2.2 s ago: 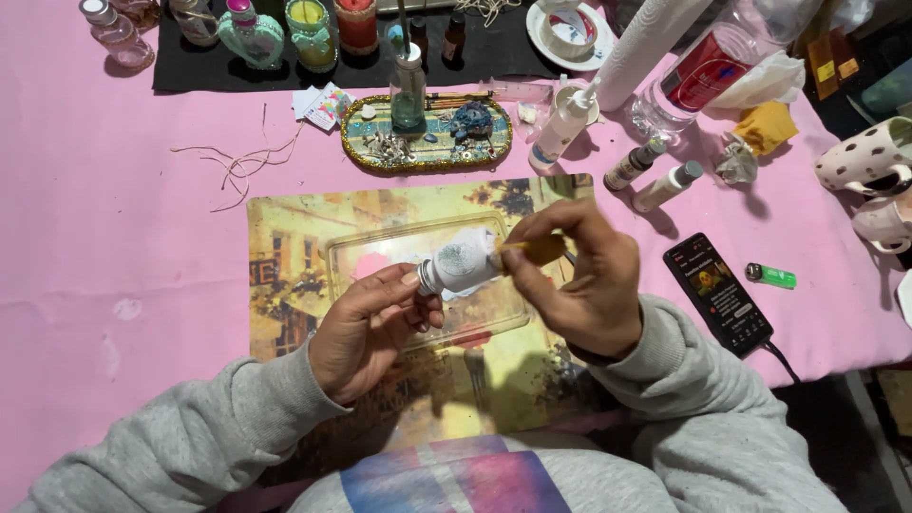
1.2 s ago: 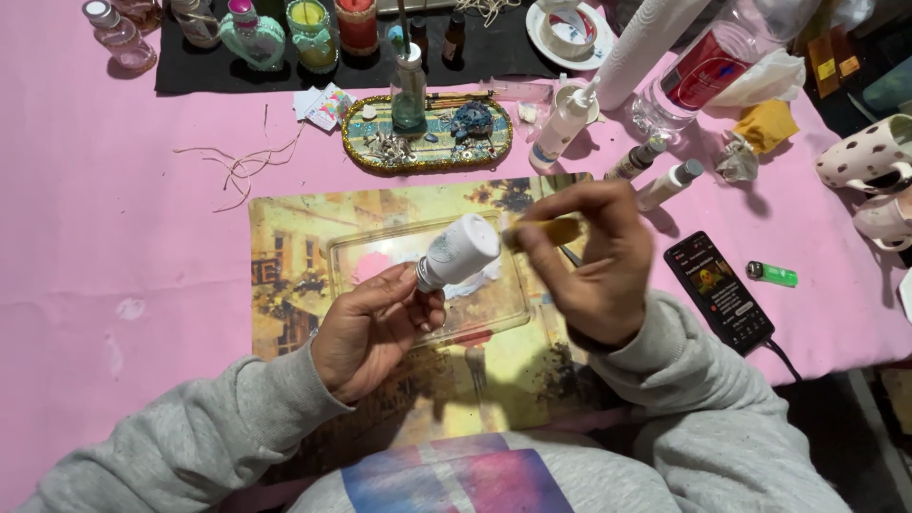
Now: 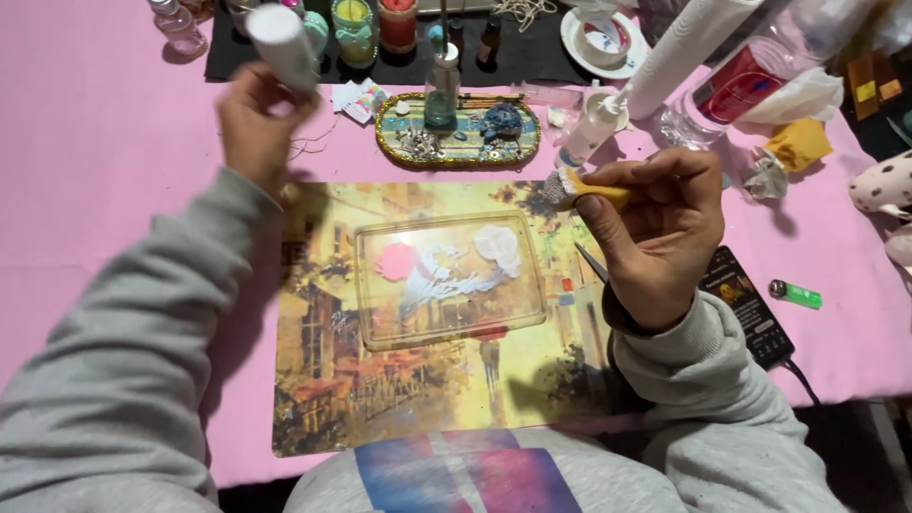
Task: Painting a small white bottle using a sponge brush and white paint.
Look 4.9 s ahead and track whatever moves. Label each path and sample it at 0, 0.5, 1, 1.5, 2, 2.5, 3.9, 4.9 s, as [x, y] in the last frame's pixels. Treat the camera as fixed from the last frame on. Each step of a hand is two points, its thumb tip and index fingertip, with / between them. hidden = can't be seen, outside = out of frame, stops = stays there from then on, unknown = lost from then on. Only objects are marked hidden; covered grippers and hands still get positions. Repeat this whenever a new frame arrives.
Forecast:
small white bottle: [284, 47] [206, 33] [210, 35] [151, 54] [174, 59] [162, 69] [186, 75] [186, 75]
yellow sponge brush: [584, 191] [575, 192] [580, 192] [580, 190] [576, 192] [578, 191] [515, 222] [511, 224]
left hand: [317, 99]/[296, 75] [237, 69]/[205, 55] [236, 74]/[204, 63] [183, 102]/[147, 88] [198, 106]/[167, 93] [198, 112]/[163, 96] [433, 328]/[413, 229] [452, 336]/[417, 223]
right hand: [589, 201]/[640, 176] [582, 201]/[632, 179] [586, 202]/[639, 180] [586, 199]/[638, 177] [582, 203]/[633, 179] [585, 200]/[635, 177] [521, 221]/[518, 201] [514, 227]/[514, 199]

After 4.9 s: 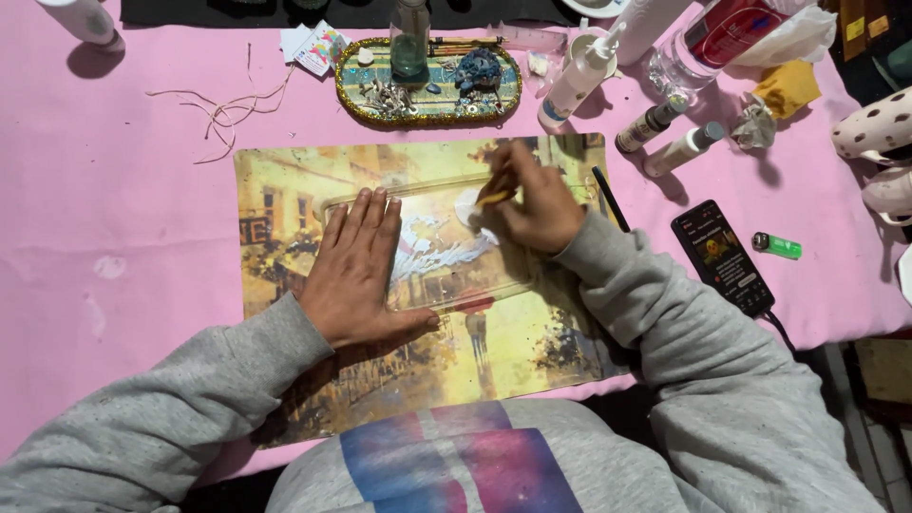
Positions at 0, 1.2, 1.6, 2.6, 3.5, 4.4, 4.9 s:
yellow sponge brush: [493, 197] [493, 227] [484, 212] [473, 227] stops
crumpled white tissue: [752, 127] [752, 127] [752, 127] [752, 127] [774, 135] [473, 290] [497, 278]
left hand: [432, 318]/[389, 198] [435, 318]/[391, 202] [434, 316]/[393, 201] [424, 289]/[394, 200] [441, 320]/[453, 276] [448, 327]/[461, 289] [458, 316]/[465, 274]
right hand: [496, 199]/[495, 168] [493, 235]/[493, 207] [484, 215]/[489, 186] unknown

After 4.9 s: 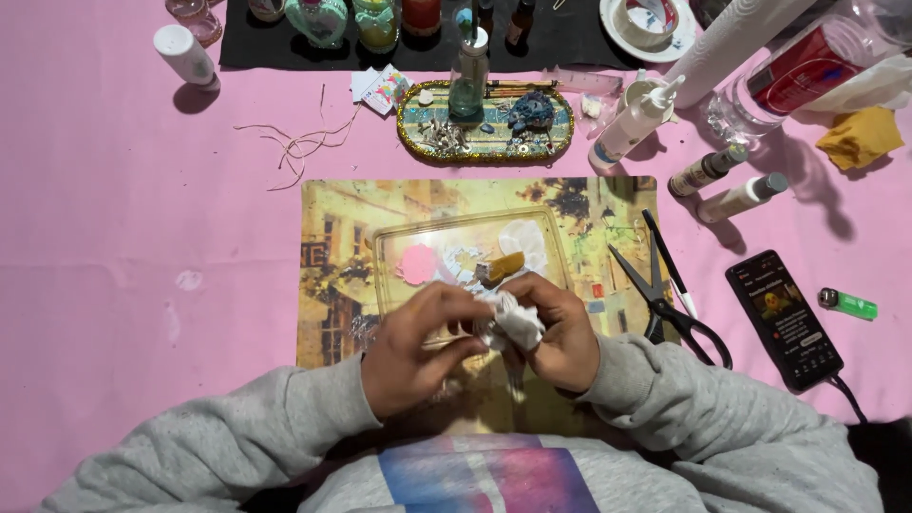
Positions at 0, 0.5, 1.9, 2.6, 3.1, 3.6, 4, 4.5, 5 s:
crumpled white tissue: [513, 323] [501, 349] [504, 340] [497, 337] [481, 334] [486, 356] [477, 348] [490, 334] [642, 237]
left hand: [479, 351]/[488, 311] [474, 372]/[477, 346] [469, 377]/[480, 345] [472, 373]/[477, 337] [472, 362]/[487, 343] [468, 355]/[477, 350] [470, 370]/[481, 354] [476, 361]/[494, 367] [487, 410]/[509, 382]
right hand: [504, 330]/[497, 312] [494, 363]/[475, 355] [492, 365]/[484, 352] [490, 366]/[475, 346] [490, 367]/[485, 337] [488, 381]/[487, 350] [499, 379]/[475, 344] [514, 350]/[500, 324] [631, 246]/[646, 224]

